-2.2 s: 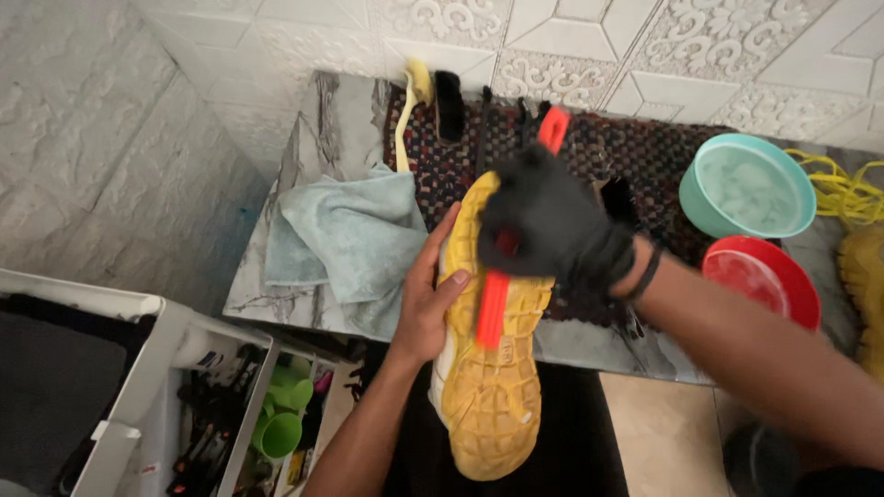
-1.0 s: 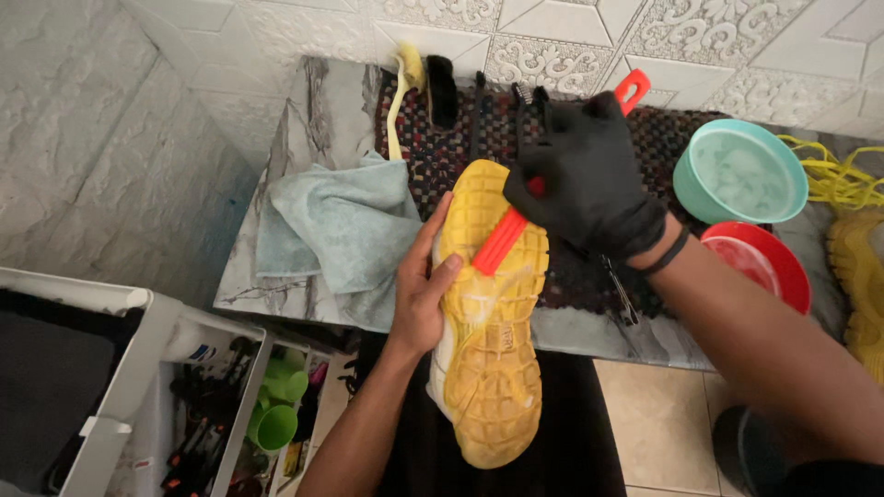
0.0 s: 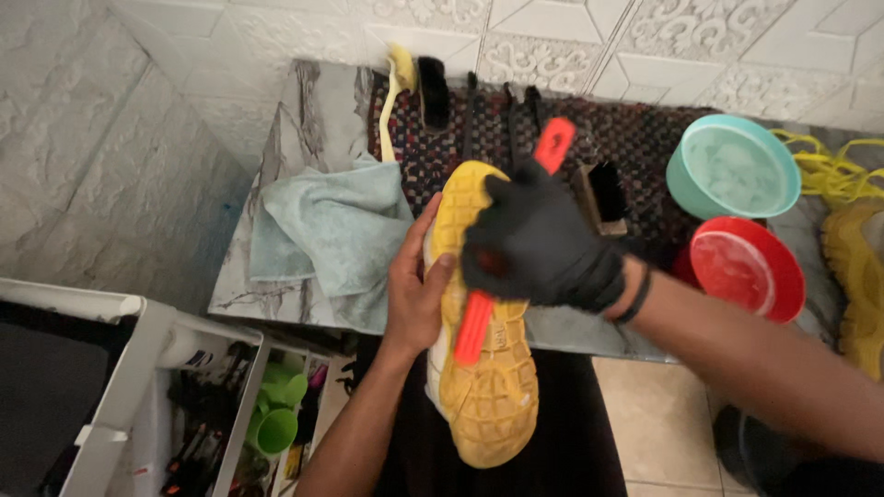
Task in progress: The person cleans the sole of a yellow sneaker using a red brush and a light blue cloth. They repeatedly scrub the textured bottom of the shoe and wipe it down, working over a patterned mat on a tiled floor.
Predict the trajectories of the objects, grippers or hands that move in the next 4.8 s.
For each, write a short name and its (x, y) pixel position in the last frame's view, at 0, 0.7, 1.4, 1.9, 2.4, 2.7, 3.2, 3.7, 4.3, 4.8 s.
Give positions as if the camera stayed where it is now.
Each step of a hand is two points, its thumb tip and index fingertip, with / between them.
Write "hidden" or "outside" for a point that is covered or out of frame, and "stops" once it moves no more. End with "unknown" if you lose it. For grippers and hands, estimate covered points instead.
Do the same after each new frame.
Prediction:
red long-handled brush: (507, 242) (570, 268) (607, 228) (546, 294) (595, 220) (581, 245) (632, 193) (606, 212) (594, 213) (573, 251)
left hand: (446, 260)/(432, 205) (461, 261)/(438, 207) (469, 269)/(442, 209) (463, 276)/(438, 213) (473, 284)/(438, 212) (468, 284)/(433, 219) (458, 286)/(427, 216) (461, 285)/(433, 216) (463, 281)/(434, 212) (466, 273)/(441, 208)
right hand: (464, 265)/(478, 252) (533, 261)/(552, 261) (552, 244)/(571, 238) (529, 278)/(549, 284) (559, 222)/(575, 224) (554, 222)/(579, 237) (570, 205)/(593, 217) (559, 228)/(579, 225) (551, 220)/(576, 226) (537, 269)/(562, 258)

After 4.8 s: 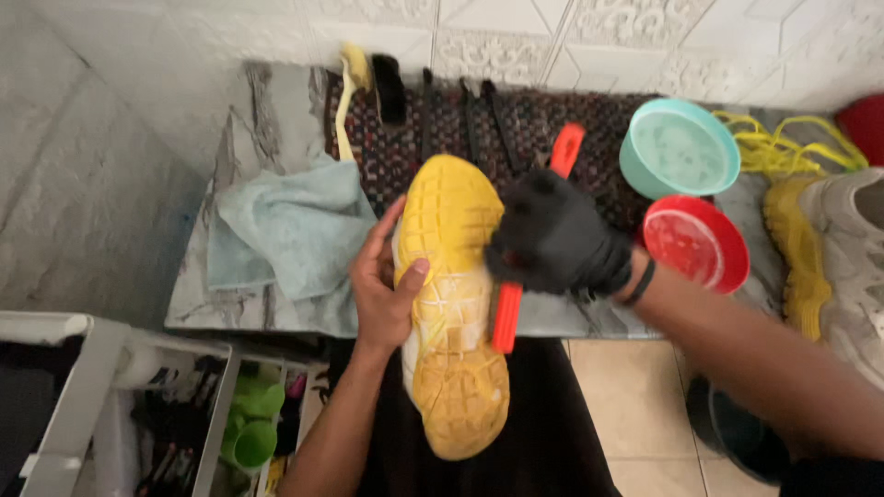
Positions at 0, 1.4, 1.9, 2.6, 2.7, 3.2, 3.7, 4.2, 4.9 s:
yellow-soled sneaker: (452, 306) (421, 303) (426, 288) (415, 293) (410, 294) (408, 302) (272, 352) (365, 340) (434, 258)
red long-handled brush: (529, 237) (542, 198) (548, 203) (519, 225) (487, 285) (546, 168) (518, 171) stops
light blue cloth: (293, 236) (293, 236) (293, 236) (293, 236) (293, 236) (293, 236) (293, 236) (503, 300) (494, 340)
left hand: (428, 267)/(401, 204) (362, 255)/(357, 210) (369, 255)/(357, 208) (349, 252)/(343, 211) (348, 251)/(342, 209) (344, 260)/(336, 222) (201, 393)/(130, 332) (316, 370)/(242, 284) (454, 345)/(376, 277)
right hand: (499, 259)/(523, 246) (521, 176)/(538, 206) (544, 161)/(565, 195) (490, 212)/(512, 240) (476, 246)/(499, 271) (533, 132)/(541, 169) (360, 247)/(353, 201) (514, 331)/(540, 235) (500, 318)/(523, 261)

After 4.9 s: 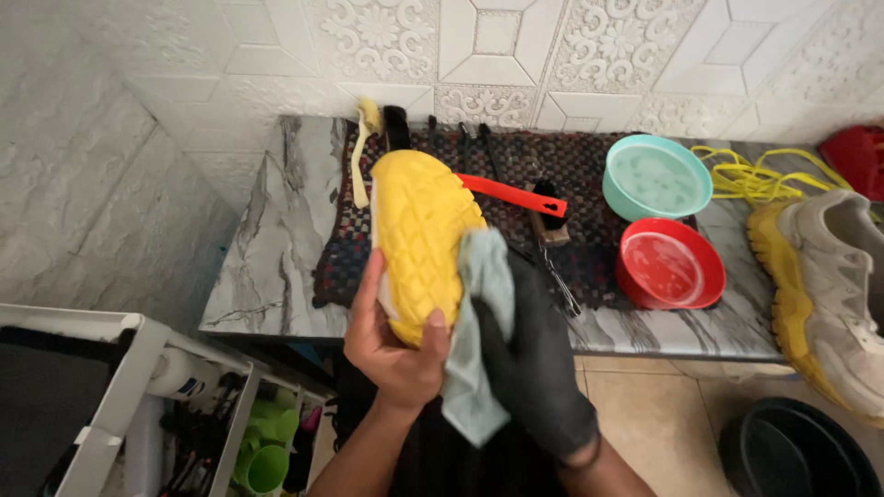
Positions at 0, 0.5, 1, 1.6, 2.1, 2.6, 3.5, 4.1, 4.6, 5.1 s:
yellow-soled sneaker: (425, 255) (428, 171) (456, 223) (457, 228) (448, 232) (445, 235) (446, 245) (449, 250) stops
light blue cloth: (479, 331) (462, 281) (450, 263) (461, 275) (494, 244) (508, 242) (519, 262) (530, 229) (520, 203) (517, 182)
left hand: (439, 326)/(379, 271) (422, 250)/(362, 175) (406, 217)/(446, 164) (400, 206)/(441, 168) (414, 210)/(425, 167) (440, 236)/(423, 188) (454, 273)/(414, 224) (460, 279)/(418, 225) (471, 263)/(438, 212) (474, 265)/(439, 215)
right hand: (485, 313)/(506, 266) (476, 302)/(495, 237) (459, 297)/(462, 256) (481, 332)/(468, 307) (514, 276)/(503, 251) (517, 250)/(501, 220) (518, 254)/(512, 224) (546, 214)/(538, 186) (518, 206)/(513, 165) (515, 202)/(513, 159)

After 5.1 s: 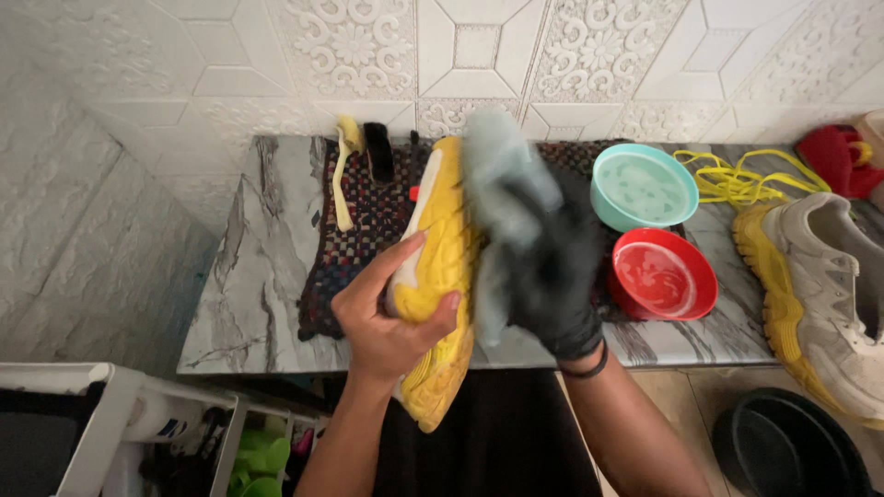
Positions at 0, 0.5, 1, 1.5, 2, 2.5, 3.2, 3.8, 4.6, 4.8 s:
yellow-soled sneaker: (437, 280) (437, 280) (429, 282) (428, 281) (433, 266) (431, 260) (426, 275) (230, 350) (416, 307) (413, 314)
red long-handled brush: (414, 193) (414, 193) (414, 193) (414, 193) (414, 193) (414, 193) (414, 193) (414, 193) (678, 181) (689, 216)
light blue cloth: (500, 214) (495, 208) (472, 204) (497, 265) (468, 312) (402, 381) (451, 335) (355, 305) (297, 294) (297, 294)
left hand: (460, 299)/(420, 249) (461, 308)/(417, 257) (453, 295)/(412, 249) (436, 298)/(401, 248) (398, 287)/(404, 225) (378, 339)/(404, 219) (388, 284)/(399, 231) (179, 442)/(100, 423) (376, 251)/(364, 227) (371, 254)/(362, 233)
right hand: (499, 232)/(494, 188) (511, 188)/(507, 158) (488, 196)/(475, 149) (515, 214)/(514, 202) (445, 366)/(421, 334) (414, 396)/(397, 330) (460, 379)/(448, 346) (355, 250)/(349, 219) (672, 201)/(677, 172) (686, 236)/(691, 215)

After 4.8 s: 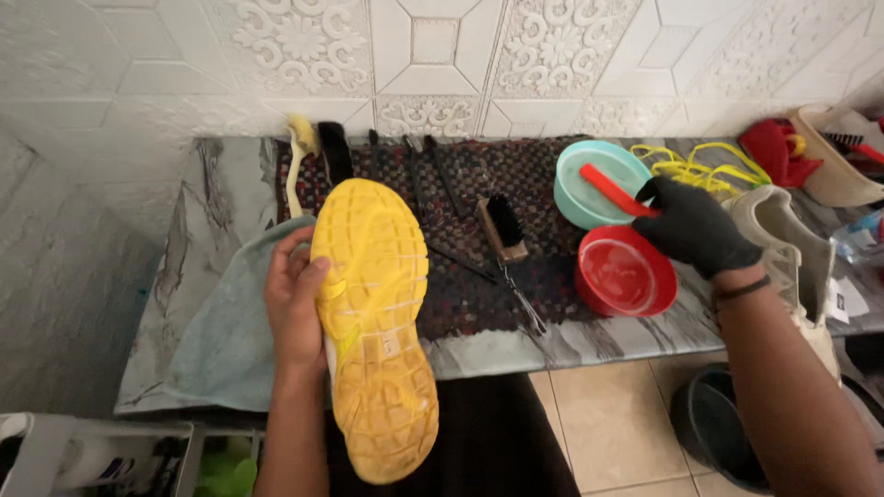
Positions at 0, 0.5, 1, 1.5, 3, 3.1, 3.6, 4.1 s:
yellow-soled sneaker: (376, 327) (364, 331) (412, 342) (415, 343) (415, 358) (410, 361) (415, 357) (415, 353)
red long-handled brush: (644, 211) (659, 214) (667, 296) (680, 268) (428, 199) (423, 250) (433, 202) (449, 177)
left hand: (326, 268)/(315, 245) (306, 281)/(328, 259) (377, 314)/(371, 254) (381, 290)/(382, 244) (392, 282)/(394, 246) (388, 282)/(391, 245) (376, 282)/(392, 247) (381, 278)/(396, 246)
right hand: (641, 229)/(645, 208) (654, 239)/(669, 213) (678, 325)/(680, 295) (705, 294)/(683, 260) (395, 249)/(429, 233) (398, 285)/(424, 264) (400, 219)/(429, 221) (411, 215)/(430, 212)

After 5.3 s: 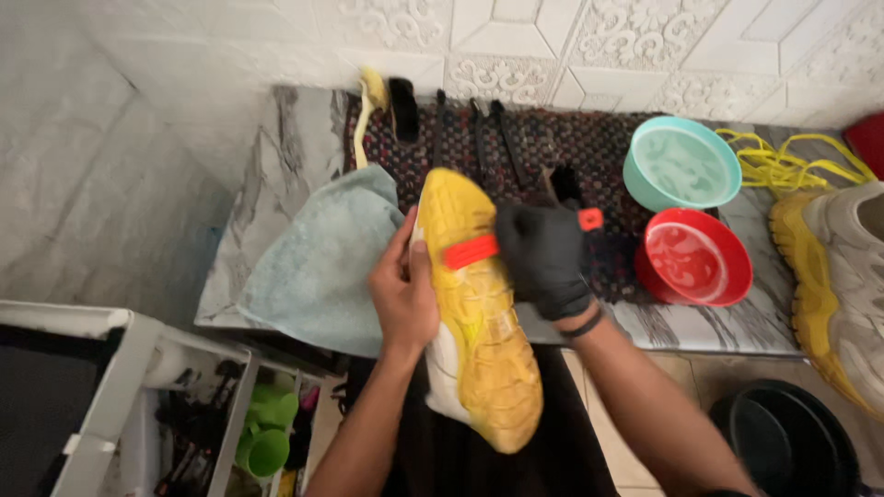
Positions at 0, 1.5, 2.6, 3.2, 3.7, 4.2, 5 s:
yellow-soled sneaker: (475, 312) (409, 309) (465, 299) (466, 305) (466, 305) (466, 303) (461, 318)
red long-handled brush: (525, 237) (522, 190) stops
thin black detail brush: hidden (483, 191) (769, 286) (575, 276) (557, 254) (579, 206) (507, 204)
left hand: (418, 249)/(414, 216) (360, 249)/(350, 211) (430, 241)/(417, 203) (428, 245)/(414, 200) (430, 246)/(412, 199) (433, 248)/(418, 200) (436, 244)/(439, 201)
right hand: (492, 209)/(499, 246) (493, 204)/(501, 197) (762, 295)/(745, 271) (551, 280)/(551, 288) (508, 244)/(529, 265) (516, 211)/(551, 227) (447, 276)/(482, 279)

